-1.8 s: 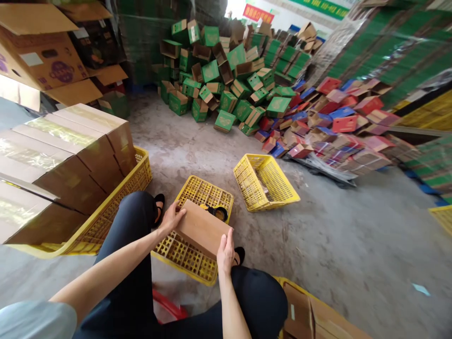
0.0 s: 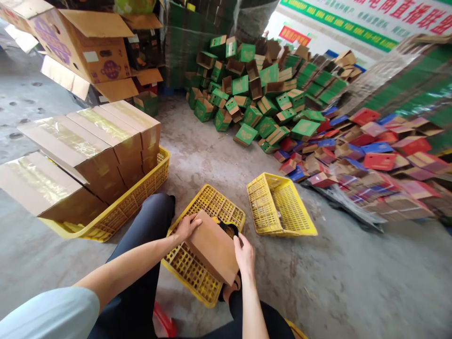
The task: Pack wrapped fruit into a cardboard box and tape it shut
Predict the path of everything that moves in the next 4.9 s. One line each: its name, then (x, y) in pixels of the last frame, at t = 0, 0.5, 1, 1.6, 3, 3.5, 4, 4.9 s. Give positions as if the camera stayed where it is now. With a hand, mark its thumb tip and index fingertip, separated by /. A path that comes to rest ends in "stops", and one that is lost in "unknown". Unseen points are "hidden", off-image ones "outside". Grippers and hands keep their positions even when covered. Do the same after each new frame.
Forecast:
small brown cardboard box: (214, 247) (213, 240) (211, 237) (205, 243) (193, 237) stops
yellow tape dispenser: (228, 228) hidden hidden (220, 233) (218, 230) (217, 229) (215, 228) (217, 233)
left hand: (203, 220)/(202, 217) (201, 218)/(201, 212) (201, 217)/(200, 213) (200, 217)/(200, 211) (204, 214)/(202, 214) (200, 213)/(200, 213) (198, 209)/(197, 210) (184, 204)/(186, 205)

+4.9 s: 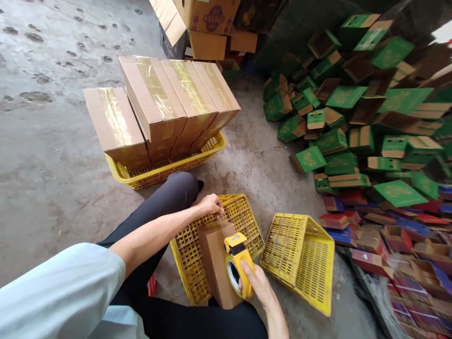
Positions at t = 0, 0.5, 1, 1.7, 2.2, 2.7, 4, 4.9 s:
small brown cardboard box: (220, 264) (220, 263) (220, 262) (222, 263) (221, 262) hidden (228, 277) (232, 294)
yellow tape dispenser: (240, 266) (235, 258) (235, 258) (236, 259) (236, 259) (237, 258) (241, 275) (243, 302)
right hand: (242, 259)/(240, 273) (234, 249)/(237, 262) (234, 247)/(236, 261) (232, 251)/(237, 262) (234, 247)/(237, 262) (234, 249)/(237, 262) (240, 266)/(241, 278) (244, 291)/(242, 304)

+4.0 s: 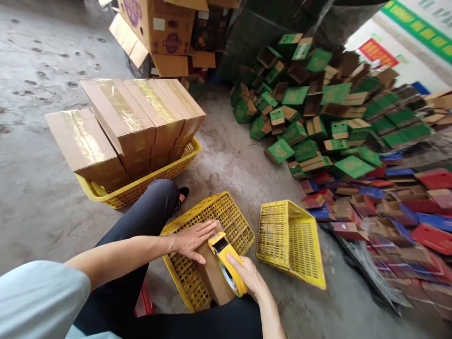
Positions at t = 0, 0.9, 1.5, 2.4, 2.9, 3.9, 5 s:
small brown cardboard box: (215, 266) (216, 273) (223, 280) (226, 281) (226, 286) (227, 289) (220, 270)
yellow tape dispenser: (229, 263) (236, 289) (237, 289) (250, 320) (249, 322) hidden (238, 322)
left hand: (204, 263)/(216, 230) (199, 271)/(219, 237) (202, 279)/(228, 253) (200, 277)/(226, 254) (203, 296)/(233, 275) (201, 300)/(232, 279) (198, 271)/(225, 274)
right hand: (226, 254)/(230, 266) (235, 277)/(235, 291) (235, 279)/(240, 296) (246, 310)/(249, 325) (245, 308)/(249, 329) unknown

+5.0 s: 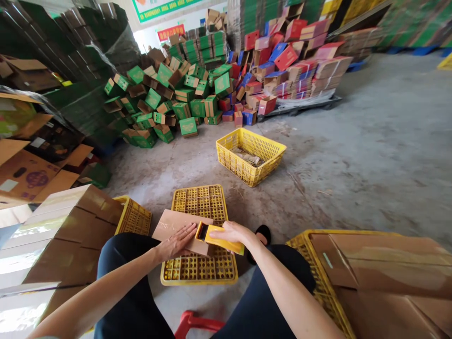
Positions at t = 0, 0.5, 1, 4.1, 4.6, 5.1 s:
small brown cardboard box: (184, 234) (183, 233) (183, 233) (201, 250) (146, 252) (160, 244)
yellow tape dispenser: (221, 239) (223, 240) hidden (213, 249) (193, 235) (191, 240)
left hand: (192, 253)/(198, 230) (200, 261)/(202, 229) (200, 262)/(204, 230) (169, 226)/(184, 227) (147, 257)/(162, 219) (156, 243)/(168, 221)

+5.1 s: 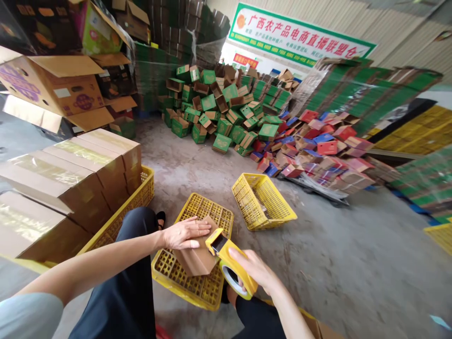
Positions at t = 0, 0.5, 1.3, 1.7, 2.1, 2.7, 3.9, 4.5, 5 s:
small brown cardboard box: (199, 249) (201, 246) (201, 248) (202, 248) (204, 249) (206, 253) (210, 249) stops
yellow tape dispenser: (233, 265) (242, 277) (251, 276) (248, 290) (248, 302) (247, 306) (252, 323) (252, 325) outside
left hand: (199, 246)/(212, 232) (199, 241)/(211, 231) (200, 243)/(212, 232) (202, 243)/(213, 234) (203, 242)/(214, 235) (205, 249)/(216, 238) (207, 279)/(223, 254) (206, 282)/(223, 258) (207, 282)/(224, 258)
right hand: (228, 246)/(233, 267) (237, 256)/(240, 275) (245, 246)/(250, 265) (245, 267)/(249, 284) (247, 281)/(246, 299) (245, 287)/(243, 303) (253, 304)/(247, 319) (257, 309)/(247, 320) (268, 338)/outside

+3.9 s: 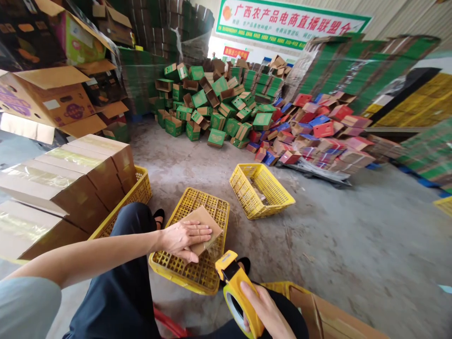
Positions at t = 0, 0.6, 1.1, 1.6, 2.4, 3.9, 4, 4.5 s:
small brown cardboard box: (198, 233) (199, 233) (198, 234) (199, 234) (196, 234) (198, 255) (198, 256) (198, 251)
yellow tape dispenser: (240, 296) (239, 297) (255, 318) (238, 305) (221, 277) (215, 257) (215, 258) (223, 265)
left hand: (196, 260)/(211, 236) (195, 262)/(212, 240) (196, 262)/(212, 240) (196, 265)/(213, 241) (185, 222)/(189, 226) (187, 256)/(197, 231) stops
right hand: (240, 278)/(237, 293) (242, 281)/(237, 294) (253, 306)/(251, 318) (233, 284)/(234, 300) (217, 255)/(221, 273) (206, 244)/(214, 260) (208, 243)/(215, 259) (216, 251)/(223, 266)

